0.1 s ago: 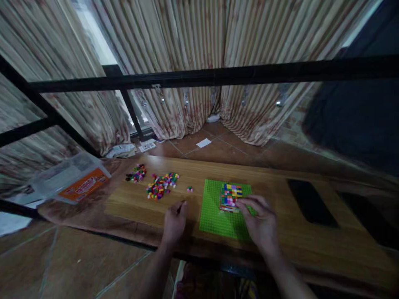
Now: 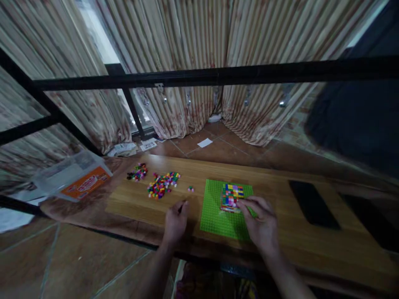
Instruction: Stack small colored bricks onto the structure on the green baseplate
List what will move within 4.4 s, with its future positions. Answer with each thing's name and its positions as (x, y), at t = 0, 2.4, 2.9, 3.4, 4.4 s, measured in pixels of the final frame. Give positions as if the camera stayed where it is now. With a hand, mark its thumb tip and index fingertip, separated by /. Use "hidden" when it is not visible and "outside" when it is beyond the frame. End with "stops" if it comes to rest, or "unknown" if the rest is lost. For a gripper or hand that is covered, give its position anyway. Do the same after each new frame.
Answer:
small green brick: hidden hidden hidden (177, 190) (235, 233)
left hand: (188, 203)/(187, 214) (173, 190)/(175, 187) (176, 184)/(176, 182) (182, 190)/(180, 188) (237, 238)/(233, 237)

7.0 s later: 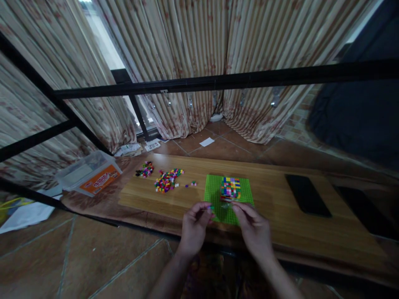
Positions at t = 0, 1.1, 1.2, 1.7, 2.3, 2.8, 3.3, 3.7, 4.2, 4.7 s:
small purple brick: hidden hidden hidden hidden hidden hidden (224, 213) (234, 220) (243, 195) (238, 192)
small teal brick: (211, 208) (245, 201) (243, 199) (235, 193) hidden hidden hidden hidden hidden hidden
left hand: (211, 210)/(211, 207) (215, 213)/(212, 213) (209, 211)/(205, 211) (191, 207)/(187, 205) (190, 206)/(187, 205) (193, 206)/(190, 205) (224, 216)/(222, 213) (231, 222)/(230, 216) (206, 215)/(204, 212) (203, 215)/(202, 213)
right hand: (236, 209)/(231, 204) (247, 205)/(246, 202) (246, 202)/(244, 199) (236, 197)/(234, 194) (237, 197)/(233, 196) (237, 198)/(232, 197) (232, 221)/(229, 214) (238, 225)/(235, 218) (247, 197)/(243, 195) (239, 194)/(238, 193)

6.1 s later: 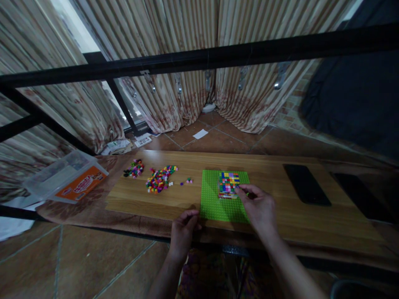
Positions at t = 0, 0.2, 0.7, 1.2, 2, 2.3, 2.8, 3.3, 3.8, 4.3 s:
small white brick: (171, 184) (171, 184) (171, 184) (171, 184) (171, 184) (171, 184) (171, 184) (171, 184) (191, 195) (228, 216)
left hand: (199, 216)/(198, 213) (198, 215)/(198, 212) (198, 216)/(198, 213) (199, 216)/(198, 214) (200, 215)/(199, 214) (197, 217)/(196, 214) (167, 198)/(169, 193) (166, 190)/(169, 185) (169, 185)/(174, 184) (228, 215)/(228, 212)
right hand: (237, 188)/(238, 187) (241, 189)/(238, 187) (240, 187)/(241, 186) (238, 187)/(240, 188) (234, 186)/(239, 187) (242, 188)/(244, 190) (262, 220)/(263, 217) (256, 228)/(257, 228) (255, 225)/(254, 227) (247, 226)/(238, 217)

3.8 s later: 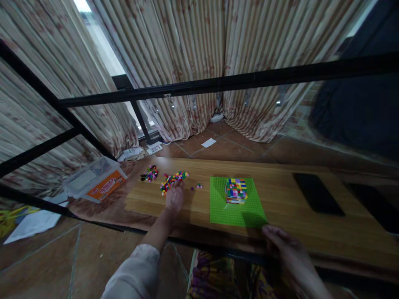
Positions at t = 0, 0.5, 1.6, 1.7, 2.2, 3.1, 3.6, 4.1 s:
small white brick: (202, 199) (236, 217) (253, 192) (250, 191) (247, 192) hidden hidden hidden
left hand: (182, 189)/(186, 188) (237, 216)/(237, 214) (207, 204)/(204, 202) (203, 203)/(201, 200) (202, 203)/(202, 201) (202, 204)/(204, 202) stops
right hand: (264, 229)/(263, 231) (255, 226)/(246, 218) (255, 194)/(252, 193) (252, 193)/(249, 192) (250, 193)/(247, 191) (246, 200)/(245, 191) (250, 201)/(240, 190) (251, 199)/(244, 188)

